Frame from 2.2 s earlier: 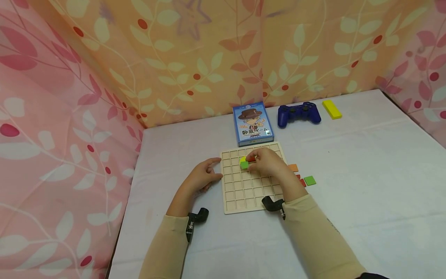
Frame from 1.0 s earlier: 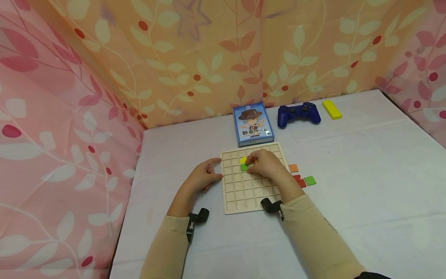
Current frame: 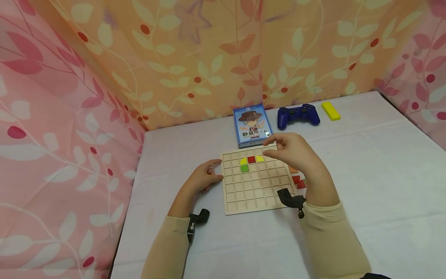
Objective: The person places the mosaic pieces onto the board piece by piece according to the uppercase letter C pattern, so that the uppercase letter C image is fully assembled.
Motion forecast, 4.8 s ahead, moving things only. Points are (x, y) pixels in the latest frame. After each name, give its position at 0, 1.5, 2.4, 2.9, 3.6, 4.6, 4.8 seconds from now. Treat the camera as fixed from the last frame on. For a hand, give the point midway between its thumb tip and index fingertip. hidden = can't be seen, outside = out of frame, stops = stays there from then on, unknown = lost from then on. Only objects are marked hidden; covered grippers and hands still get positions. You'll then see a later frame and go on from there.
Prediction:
green square tile: (310, 181) (310, 181) (297, 158) (291, 156) (291, 156) (284, 139) (279, 139)
right hand: (263, 150) (314, 168) (300, 158) (296, 152) (294, 156) (288, 140) (283, 139)

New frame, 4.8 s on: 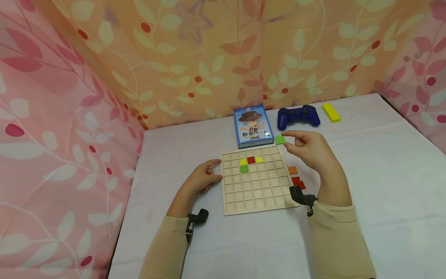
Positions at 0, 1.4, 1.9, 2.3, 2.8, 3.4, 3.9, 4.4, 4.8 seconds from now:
green square tile: (279, 139) (244, 175) stops
right hand: (283, 140) (246, 176) (248, 178) (248, 178) (247, 179) (253, 153) (282, 154) (296, 183) (297, 185)

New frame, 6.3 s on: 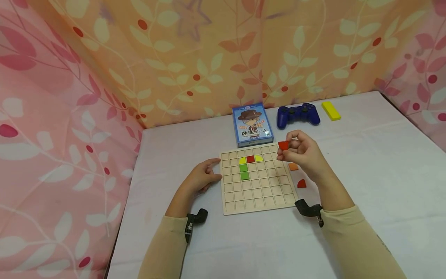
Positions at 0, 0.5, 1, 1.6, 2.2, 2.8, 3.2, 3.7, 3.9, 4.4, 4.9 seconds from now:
red quarter-circle tile: (284, 145) (265, 149) (245, 165) (243, 179) (246, 183) stops
right hand: (284, 148) (268, 153) (247, 167) (244, 182) (249, 188) (250, 187) (249, 181) (255, 166) (263, 159) (286, 146) (300, 148)

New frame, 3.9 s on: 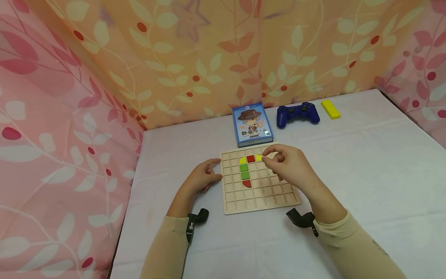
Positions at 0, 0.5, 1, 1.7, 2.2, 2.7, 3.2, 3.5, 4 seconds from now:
orange square tile: (293, 165) (293, 165) (293, 165) (293, 165) (294, 159) (287, 152) (270, 159) (261, 166) (255, 177)
right hand: (262, 158) (285, 145) (299, 147) (295, 166) (295, 160) (289, 153) (272, 161) (262, 168) (254, 180)

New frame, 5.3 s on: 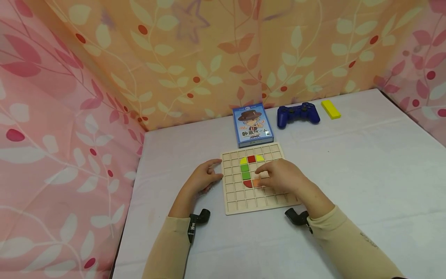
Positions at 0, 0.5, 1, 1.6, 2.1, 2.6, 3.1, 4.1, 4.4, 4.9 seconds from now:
red quarter-circle tile: (303, 182) (303, 182) (303, 182) (300, 177) (298, 172) (297, 169) (297, 168) (297, 154) (292, 152) (276, 160)
right hand: (256, 180) (265, 168) (286, 165) (302, 180) (299, 172) (301, 161) (296, 172) (294, 156) (289, 154) (273, 164)

